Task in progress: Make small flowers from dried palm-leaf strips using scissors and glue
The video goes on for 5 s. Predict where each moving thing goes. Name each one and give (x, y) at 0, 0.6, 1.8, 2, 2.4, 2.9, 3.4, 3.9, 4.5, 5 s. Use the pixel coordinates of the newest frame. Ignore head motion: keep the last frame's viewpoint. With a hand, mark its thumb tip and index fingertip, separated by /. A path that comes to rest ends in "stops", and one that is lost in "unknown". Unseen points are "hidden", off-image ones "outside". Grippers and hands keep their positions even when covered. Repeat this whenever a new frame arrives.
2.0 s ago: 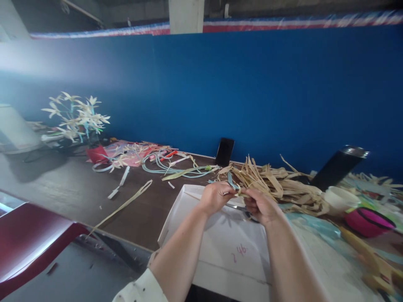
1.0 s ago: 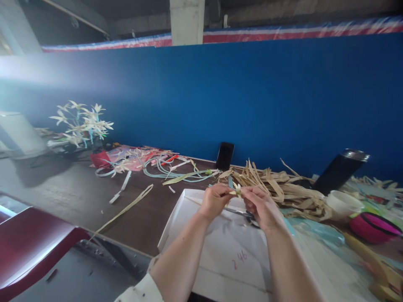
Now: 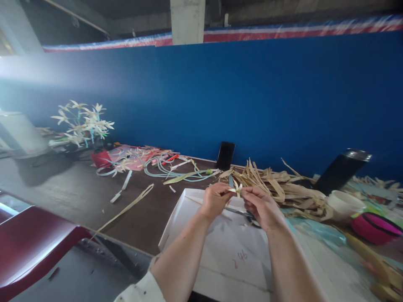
small palm-leaf flower: (237, 190) (237, 189) (236, 188) (235, 188) (235, 188) (235, 184) (235, 185) (235, 185) (238, 179) (230, 185)
left hand: (235, 192)/(236, 192) (234, 192)/(235, 193) (234, 191)/(234, 191) (233, 190)/(234, 189) (233, 190)/(233, 188) (236, 190)/(233, 189) (237, 190)/(234, 188) (238, 192)/(234, 181) (232, 187)/(233, 185) (236, 189)/(233, 192)
right hand: (243, 192)/(241, 192) (242, 191)/(240, 192) (246, 188)/(242, 187) (252, 184)/(249, 182) (235, 193)/(233, 186) (234, 191)/(232, 192) (236, 191)/(234, 192) (236, 191)/(234, 190) (237, 189)/(235, 189) (233, 193)/(231, 193)

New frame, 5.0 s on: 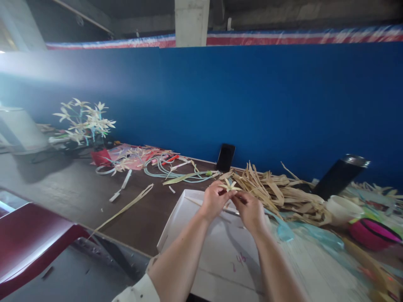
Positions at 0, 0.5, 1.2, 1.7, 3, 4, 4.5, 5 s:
small palm-leaf flower: (230, 187) (231, 189) (233, 188) (234, 192) (234, 188) (236, 185) (235, 185) (238, 188)
left hand: (236, 191)/(233, 194) (236, 191)/(236, 195) (235, 191)/(237, 191) (234, 193)/(236, 194) (230, 193)/(235, 195) (230, 195)/(234, 193) stops
right hand: (233, 195)/(230, 195) (233, 194)/(235, 203) (233, 194)/(232, 198) (235, 195)/(231, 196) (235, 191)/(233, 191) (235, 191)/(238, 190) (235, 190)/(236, 188) (238, 191)/(238, 192)

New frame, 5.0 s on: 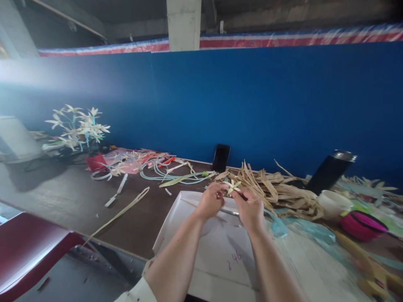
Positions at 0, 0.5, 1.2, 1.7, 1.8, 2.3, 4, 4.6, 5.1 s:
small palm-leaf flower: (232, 187) (231, 188) (230, 189) (230, 190) (230, 190) (233, 189) (244, 185) (241, 182) (237, 181)
left hand: (224, 196)/(229, 188) (223, 183)/(223, 188) (224, 185)/(221, 191) (224, 185)/(221, 192) (224, 185)/(221, 191) (221, 182)/(221, 183) (229, 190)/(231, 186) (230, 194)/(232, 196) (226, 190)/(229, 191)
right hand: (232, 190)/(232, 191) (235, 193)/(232, 192) (233, 193)/(232, 192) (233, 194)/(232, 193) (233, 193)/(232, 193) (235, 192)/(234, 191) (242, 188)/(242, 193) (239, 187)/(236, 185) (233, 189)/(235, 182)

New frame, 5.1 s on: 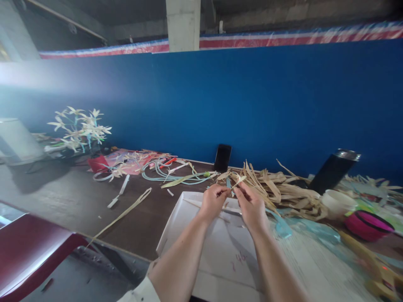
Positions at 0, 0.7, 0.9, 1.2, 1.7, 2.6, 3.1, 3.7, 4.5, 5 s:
small palm-leaf flower: (239, 181) (240, 181) (236, 180) (241, 181) (241, 183) (231, 189) (228, 190) stops
left hand: (229, 191)/(232, 192) (230, 191)/(232, 191) (228, 189)/(230, 191) (233, 193)/(235, 197) (233, 196)/(236, 201) (227, 186)/(226, 190) (225, 186)/(222, 195) (224, 183)/(224, 186) (225, 187)/(224, 190) (225, 187)/(224, 191)
right hand: (235, 189)/(238, 182) (240, 187)/(239, 189) (238, 187)/(236, 183) (240, 187)/(236, 182) (237, 187)/(237, 193) (232, 194)/(229, 192) stops

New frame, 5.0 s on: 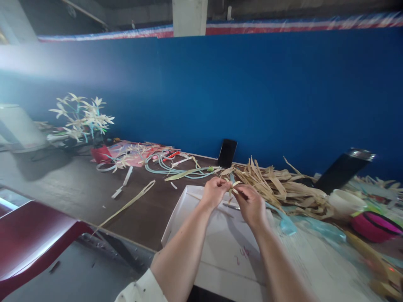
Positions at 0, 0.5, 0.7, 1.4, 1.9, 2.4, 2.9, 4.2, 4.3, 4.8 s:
small palm-leaf flower: (233, 187) (243, 182) (244, 181) (235, 178) (241, 186) (242, 187) (241, 188) (235, 180) (235, 180) (239, 187)
left hand: (231, 183)/(229, 187) (230, 178)/(233, 181) (238, 185)/(238, 181) (237, 184)/(234, 183) (238, 190)/(238, 188) (237, 192)/(238, 190) (236, 191)/(239, 190) (234, 185)/(234, 184) (234, 186)/(234, 183) (235, 191)/(238, 189)
right hand: (236, 191)/(233, 190) (243, 185)/(240, 185) (244, 186)/(241, 184) (239, 187)/(237, 181) (251, 181)/(244, 183) (245, 184)/(246, 185) (246, 186)/(246, 186) (255, 182)/(253, 183) (255, 181)/(253, 182) (243, 184)/(246, 178)

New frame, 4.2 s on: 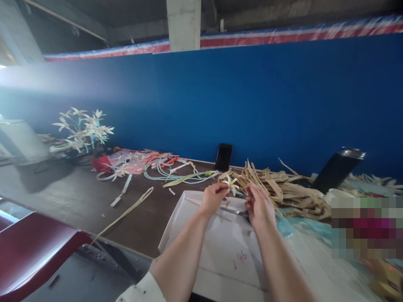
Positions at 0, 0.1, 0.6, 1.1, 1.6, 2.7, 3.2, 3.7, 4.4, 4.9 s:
small palm-leaf flower: (230, 184) (231, 184) (235, 190) (236, 189) (236, 190) (234, 189) (227, 180) stops
right hand: (250, 184)/(249, 185) (249, 184)/(248, 184) (237, 187)/(241, 181) (239, 187)/(242, 182) (251, 183)/(251, 182) (250, 185)/(250, 185) (248, 187)/(251, 183) (246, 187)/(251, 183) (257, 198)/(254, 195) (261, 219)/(253, 209)

